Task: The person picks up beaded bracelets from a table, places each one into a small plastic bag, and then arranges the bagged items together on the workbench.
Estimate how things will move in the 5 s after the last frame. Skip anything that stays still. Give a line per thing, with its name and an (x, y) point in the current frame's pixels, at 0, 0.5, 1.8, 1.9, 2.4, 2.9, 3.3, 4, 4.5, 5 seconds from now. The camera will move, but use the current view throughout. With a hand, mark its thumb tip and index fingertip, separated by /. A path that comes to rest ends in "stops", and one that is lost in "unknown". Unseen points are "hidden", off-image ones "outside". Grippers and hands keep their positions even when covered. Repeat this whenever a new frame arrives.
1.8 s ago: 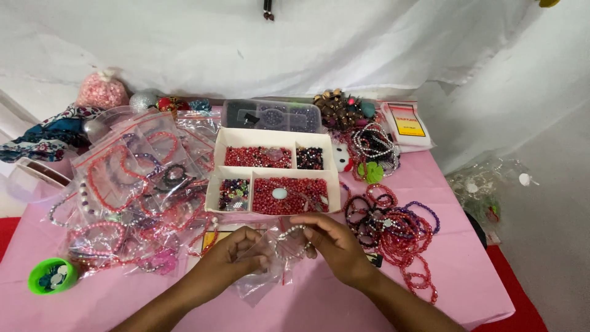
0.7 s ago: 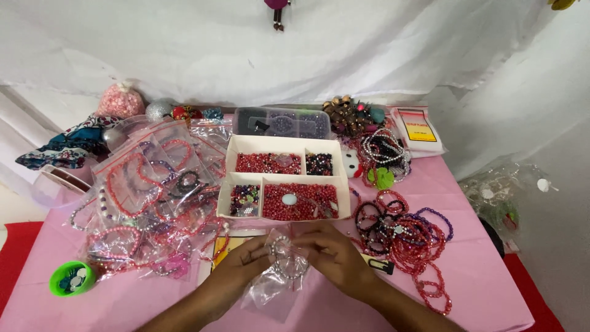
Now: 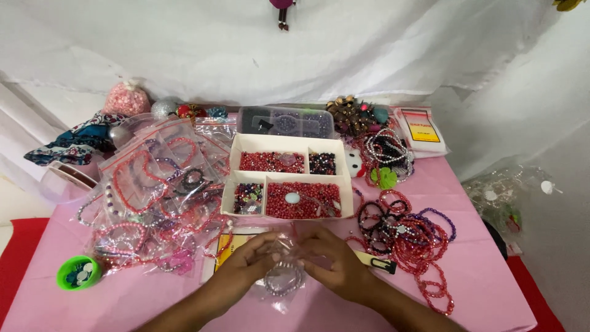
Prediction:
silver bead bracelet: (282, 278) (289, 303) (281, 284) (277, 277) (277, 274) (175, 160) (185, 166) (179, 168) stops
small clear zip bag: (281, 272) (288, 291) (279, 270) (277, 266) (283, 261) (177, 150) (187, 157) (176, 160) stops
pack of zip bags with yellow label: (240, 247) (240, 247) (240, 247) (240, 247) (240, 247) (240, 247) (240, 247) (240, 247) (240, 247) (254, 247)
left hand: (278, 257)/(286, 236) (285, 264)/(282, 266) (269, 247)/(265, 252) (265, 242)/(261, 247) (278, 266)/(279, 252) (168, 148)/(115, 111) (191, 159)/(176, 129) (288, 275)/(285, 264) (268, 242)/(276, 251) (300, 286)/(288, 268)
right hand: (301, 262)/(293, 256) (302, 274)/(312, 269) (307, 254)/(315, 258) (310, 250)/(315, 253) (311, 242)/(318, 246) (323, 228)/(319, 225) (317, 230)/(317, 236) (318, 231)/(318, 237) (309, 245)/(305, 237) (301, 264)/(315, 263)

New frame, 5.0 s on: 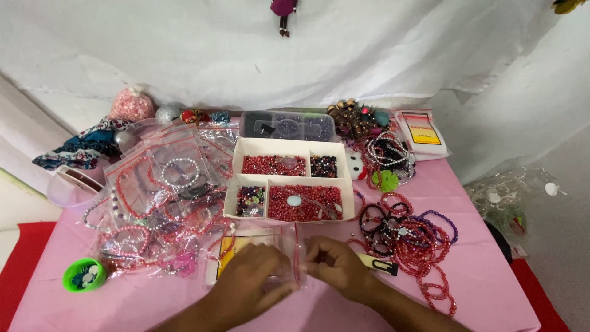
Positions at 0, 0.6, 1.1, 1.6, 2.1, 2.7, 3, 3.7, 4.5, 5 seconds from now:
small clear zip bag: hidden hidden (283, 262) (281, 245) (279, 254) (283, 261) (284, 263) (270, 260) (293, 256) hidden
silver bracelet with blue charms: hidden hidden hidden hidden hidden (412, 217) (452, 186) (424, 221) (326, 267) (307, 276)
bunch of red and purple bracelets: (423, 239) (423, 239) (423, 239) (423, 239) (423, 239) (421, 235) (458, 214) (434, 242) (431, 236) (431, 236)
left hand: (299, 289)/(287, 271) (302, 288)/(292, 283) (272, 256)/(262, 266) (289, 271)/(292, 250) (288, 278)/(287, 269) (290, 285)/(291, 266) (289, 282)/(291, 267) (271, 283)/(276, 268) (294, 280)/(299, 250) (296, 274)/(295, 266)
right hand: (300, 268)/(314, 266) (298, 278)/(308, 282) (307, 267)/(290, 265) (308, 267)/(296, 239) (423, 195)/(410, 189) (419, 225)/(412, 220) (459, 204)/(459, 192) (432, 230)/(428, 213) (340, 248)/(335, 249) (311, 262)/(303, 268)

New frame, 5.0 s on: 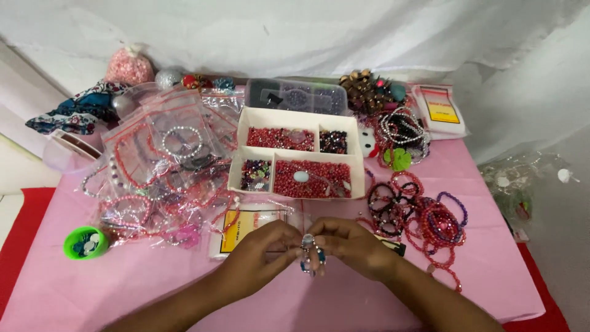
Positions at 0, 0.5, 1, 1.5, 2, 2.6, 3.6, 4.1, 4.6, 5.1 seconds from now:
small clear zip bag: hidden hidden hidden hidden (303, 247) (290, 245) (286, 258) (284, 257) (287, 258) (290, 268)
silver bracelet with blue charms: (312, 255) (302, 255) (299, 250) (298, 249) (348, 204) (330, 221) (316, 236) (318, 237) (317, 239) (312, 249)
left hand: (300, 253)/(299, 245) (288, 239)/(291, 234) (283, 233)/(286, 230) (281, 231)/(285, 230) (307, 278)/(314, 243) (294, 246)/(287, 243) (296, 251)/(299, 250) (297, 251)/(289, 243) (295, 245)/(294, 239) (297, 251)/(299, 238)
right hand: (316, 242)/(307, 247) (314, 243)/(308, 239) (317, 237)/(310, 254) (319, 232)/(313, 250) (365, 200)/(351, 204) (358, 206)/(341, 213) (319, 237)/(311, 225) (318, 243)/(307, 217) (318, 236)/(308, 237) (309, 251)/(302, 242)

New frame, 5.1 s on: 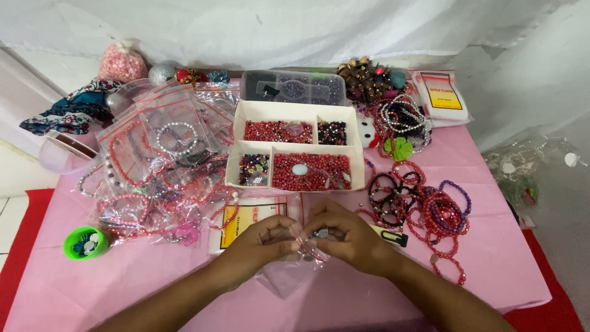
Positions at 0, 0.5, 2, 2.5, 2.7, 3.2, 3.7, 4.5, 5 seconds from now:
small clear zip bag: (290, 263) (280, 253) (290, 265) (286, 263) (288, 263) (287, 263) (284, 264) (288, 261) (286, 257)
silver bracelet with blue charms: (312, 243) (308, 226) (303, 241) (300, 239) (302, 240) (299, 249) (301, 239) (303, 239) (296, 238)
left hand: (296, 246)/(299, 232) (288, 230)/(286, 222) (297, 243)/(294, 228) (293, 236)/(292, 222) (297, 242)/(295, 226) (297, 243)/(298, 226) (295, 242)/(294, 225) (299, 245)/(300, 230) (289, 234)/(294, 215)
right hand: (309, 245)/(301, 236) (322, 218)/(314, 212) (316, 220)/(309, 216) (311, 227)/(305, 222) (311, 225)/(308, 221) (310, 231)/(298, 231) (315, 222)/(318, 218) (313, 226)/(317, 219) (310, 232)/(301, 215)

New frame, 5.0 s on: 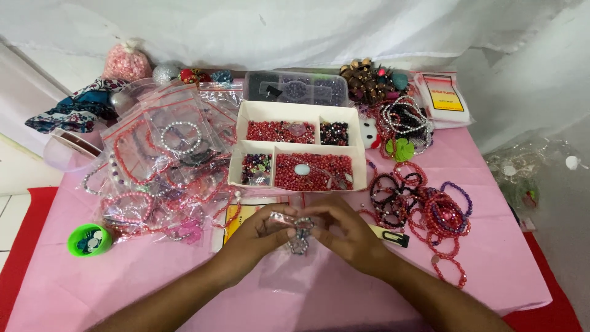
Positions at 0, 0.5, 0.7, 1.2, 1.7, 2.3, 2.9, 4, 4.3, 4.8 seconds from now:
small clear zip bag: (289, 255) (294, 258) (290, 253) (287, 244) (287, 233) (291, 238) (291, 239) (291, 231) (300, 238) (300, 233)
silver bracelet with blue charms: (299, 237) (302, 247) (295, 242) (290, 238) (290, 235) (296, 236) (295, 238) (304, 242) (309, 264) (304, 255)
left hand: (292, 233)/(297, 214) (300, 247)/(310, 231) (296, 238)/(298, 225) (292, 228)/(296, 219) (289, 228)/(294, 220) (292, 233)/(296, 222) (293, 238)/(289, 233) (297, 234)/(304, 225) (303, 253)/(306, 235) (278, 215)/(287, 212)
right hand: (314, 231)/(304, 214) (315, 225)/(303, 218) (312, 228)/(320, 226) (296, 248)/(307, 235) (303, 241)/(302, 229) (315, 240)/(311, 234) (301, 244)/(304, 240) (313, 222)/(316, 235) (320, 219)/(313, 226) (315, 225)/(309, 228)

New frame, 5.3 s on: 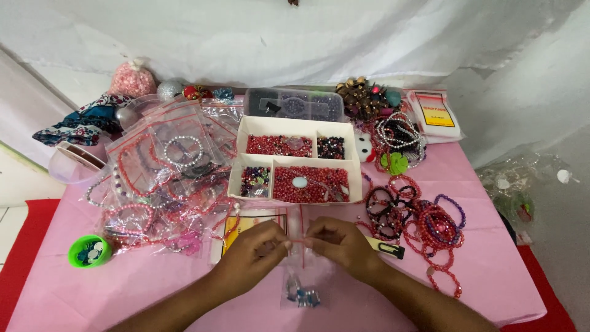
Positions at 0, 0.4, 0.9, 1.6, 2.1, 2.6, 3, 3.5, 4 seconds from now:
small clear zip bag: (301, 277) (298, 286) (301, 293) (300, 292) (300, 293) (297, 281) (296, 284) (296, 266) (293, 251)
silver bracelet with blue charms: (301, 292) (293, 298) (296, 303) (295, 303) (294, 303) (292, 293) (293, 295) (292, 280) (285, 266)
left hand: (289, 244)/(284, 250) (291, 250)/(285, 249) (296, 255)/(293, 251) (296, 252)/(294, 252) (299, 259)/(293, 254) (293, 249)/(290, 247) (296, 253)/(293, 249) (288, 237)/(289, 238) (276, 225)/(272, 230)
right hand: (305, 243)/(310, 243) (301, 251)/(300, 247) (301, 253)/(303, 259) (298, 254)/(303, 260) (298, 257)/(300, 260) (303, 249)/(304, 248) (301, 252)/(303, 251) (309, 239)/(311, 239) (317, 224)/(316, 225)

